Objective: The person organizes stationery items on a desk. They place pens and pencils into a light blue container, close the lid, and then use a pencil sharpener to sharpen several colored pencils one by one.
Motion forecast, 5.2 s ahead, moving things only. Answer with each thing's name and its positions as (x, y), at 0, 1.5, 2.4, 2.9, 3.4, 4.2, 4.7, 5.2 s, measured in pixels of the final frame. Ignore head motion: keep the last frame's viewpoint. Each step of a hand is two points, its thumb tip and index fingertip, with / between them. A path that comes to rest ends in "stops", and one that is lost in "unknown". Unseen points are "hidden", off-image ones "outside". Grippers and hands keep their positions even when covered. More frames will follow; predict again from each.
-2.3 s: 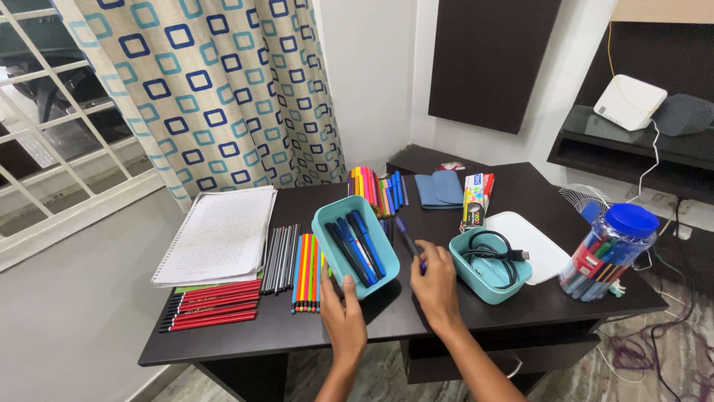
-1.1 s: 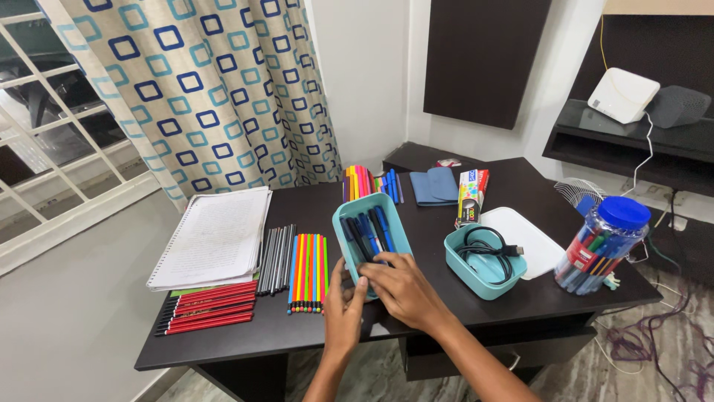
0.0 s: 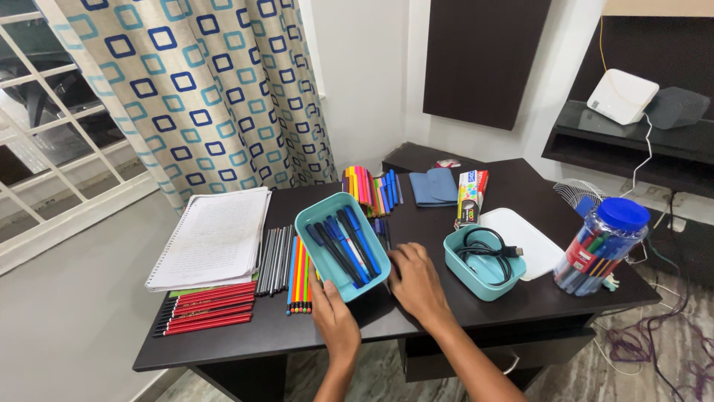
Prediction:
light blue pen container: (343, 247) (372, 247) (367, 245) (339, 247) (349, 249) (353, 247) stops
dark pen with black cap: (387, 243) (358, 249) (331, 255) (331, 255) (331, 255) hidden hidden hidden
grey pen with navy cap: hidden hidden hidden (378, 238) (389, 251) (369, 235) (375, 239) (363, 240)
left hand: (327, 281)/(312, 262) (352, 276)/(342, 254) (348, 277)/(341, 255) (327, 280)/(310, 260) (329, 280)/(317, 260) (339, 276)/(324, 258) stops
right hand: (389, 266)/(390, 252) (376, 277)/(378, 263) (372, 285)/(372, 275) (390, 265)/(386, 248) (393, 267)/(395, 255) (391, 267)/(393, 261) (387, 268)/(387, 259) (383, 268)/(386, 261)

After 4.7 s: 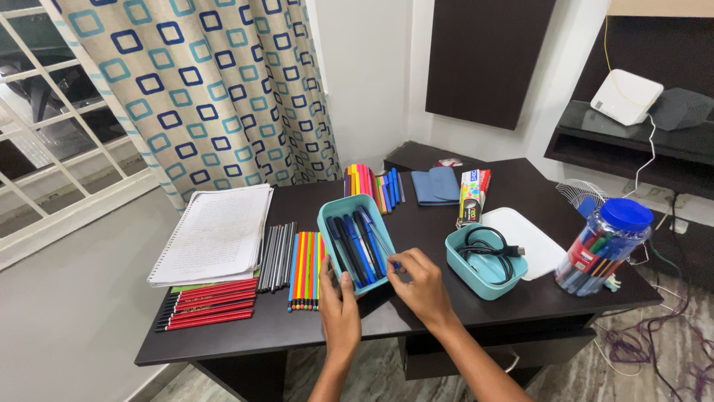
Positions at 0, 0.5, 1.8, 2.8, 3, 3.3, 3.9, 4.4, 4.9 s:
light blue pen container: (357, 246) (358, 246) (345, 245) (357, 246) (358, 246) (356, 247) (322, 247) (337, 244) (349, 247)
grey pen with dark blue cap: hidden hidden (399, 233) (369, 239) (347, 238) stops
black pen: hidden hidden hidden hidden hidden hidden (370, 244) (393, 250) (401, 236)
left hand: (344, 272)/(326, 256) (343, 274)/(329, 256) (330, 276)/(315, 256) (341, 275)/(324, 254) (340, 276)/(327, 256) (341, 275)/(327, 257) (318, 285)/(295, 267) (328, 280)/(307, 262) (332, 277)/(316, 258)
right hand: (389, 267)/(390, 258) (385, 267)/(388, 260) (406, 254)/(411, 249) (387, 264)/(387, 255) (383, 263)/(384, 254) (383, 263)/(384, 254) (377, 282)/(370, 265) (399, 265)/(398, 257) (404, 252)/(407, 234)

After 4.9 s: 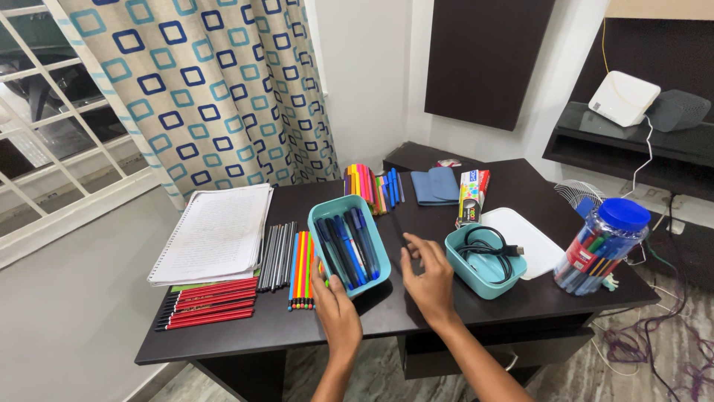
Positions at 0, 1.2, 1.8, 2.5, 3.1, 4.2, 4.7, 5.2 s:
light blue pen container: (349, 246) (362, 246) (321, 246) (333, 245) (348, 246) (355, 247) (316, 246) (317, 246)
black pen: (402, 234) (376, 238) (349, 235) (349, 235) (349, 235) hidden hidden hidden
blue pen: (371, 236) (371, 236) (371, 236) (384, 247) (390, 228) (329, 248) stops
grey pen with navy cap: hidden hidden hidden hidden hidden hidden (364, 238) (377, 249)
left hand: (332, 276)/(316, 257) (348, 275)/(333, 253) (318, 282)/(296, 264) (325, 279)/(304, 261) (332, 279)/(314, 257) (338, 277)/(320, 255) (320, 284)/(294, 271) (319, 284)/(293, 270)
right hand: (405, 252)/(407, 234) (385, 267)/(383, 258) (375, 279)/(370, 260) (399, 265)/(395, 248) (401, 257)/(402, 247) (377, 280)/(371, 266) (379, 280)/(373, 256) (386, 273)/(387, 262)

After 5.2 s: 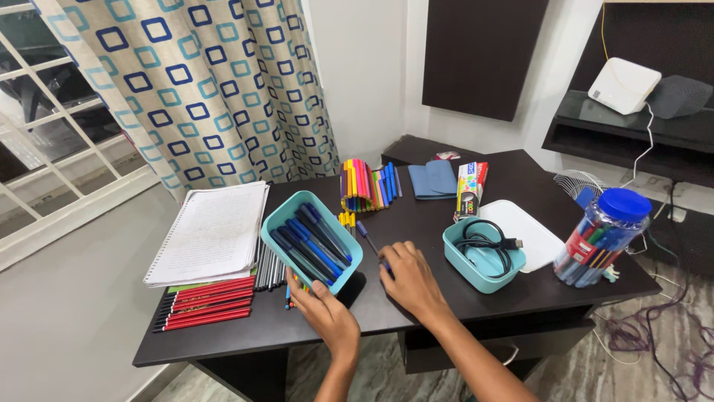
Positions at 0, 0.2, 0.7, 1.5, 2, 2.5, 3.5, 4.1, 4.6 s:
light blue pen container: (311, 243) (314, 244) (328, 243) (346, 243) (324, 241) (303, 245) (346, 244) stops
grey pen with navy cap: (373, 245) (375, 245) (390, 215) (364, 240) (321, 234) (321, 234) hidden hidden hidden
yellow-capped pen: (353, 227) (353, 227) (353, 227) (353, 227) (353, 227) (353, 227) (385, 220) (353, 240) (363, 251)
left hand: (314, 281)/(288, 268) (315, 281)/(290, 267) (322, 276)/(300, 261) (333, 273)/(318, 253) (321, 279)/(298, 262) (309, 286)/(283, 273) (329, 274)/(314, 258) (333, 271)/(321, 254) (329, 272)/(320, 255)
right hand: (382, 268)/(383, 258) (389, 263)/(388, 250) (401, 247)/(404, 233) (377, 267)/(374, 255) (378, 258)/(378, 238) (354, 282)/(356, 262) (392, 244)/(398, 247) (364, 269)/(368, 267) (379, 247)/(383, 246)

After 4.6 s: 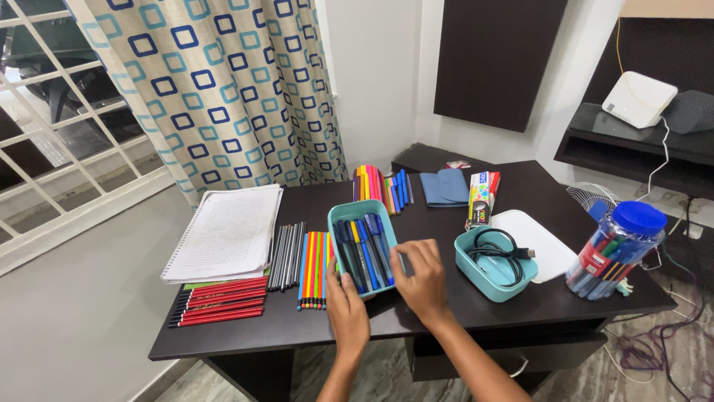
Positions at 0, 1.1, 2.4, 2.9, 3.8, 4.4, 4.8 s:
light blue pen container: (364, 248) (318, 248) (372, 245) (391, 248) (392, 254) stops
yellow-capped pen: hidden (375, 245) (366, 237) (390, 256) stops
left hand: (344, 275)/(334, 257) (327, 285)/(298, 274) (354, 273)/(343, 253) (370, 272)/(362, 258) (350, 248)/(348, 252) (351, 250)/(351, 246) (345, 235)/(342, 239)
right hand: (394, 252)/(398, 250) (383, 267)/(385, 260) (373, 274)/(374, 266) (410, 245)/(413, 242) (430, 242)/(424, 243) stops

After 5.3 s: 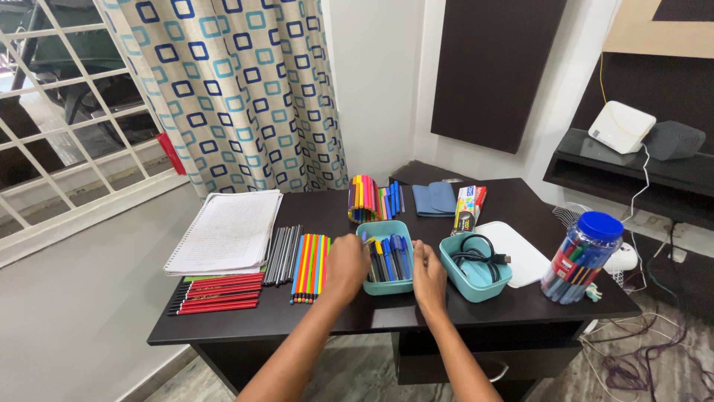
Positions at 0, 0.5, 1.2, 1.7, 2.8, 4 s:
bunch of blue pens: (394, 199) (394, 199) (394, 199) (394, 199) (392, 197) (409, 237)
left hand: (363, 246)/(360, 252) (374, 261)/(373, 264) (400, 273)/(381, 256) (395, 284)/(367, 259) (375, 271)/(362, 264) (374, 272)/(364, 263)
right hand: (420, 243)/(411, 248) (419, 244)/(412, 247) (408, 255)/(411, 244) (410, 239)/(408, 232) (390, 206)/(393, 206) (413, 249)/(415, 237)

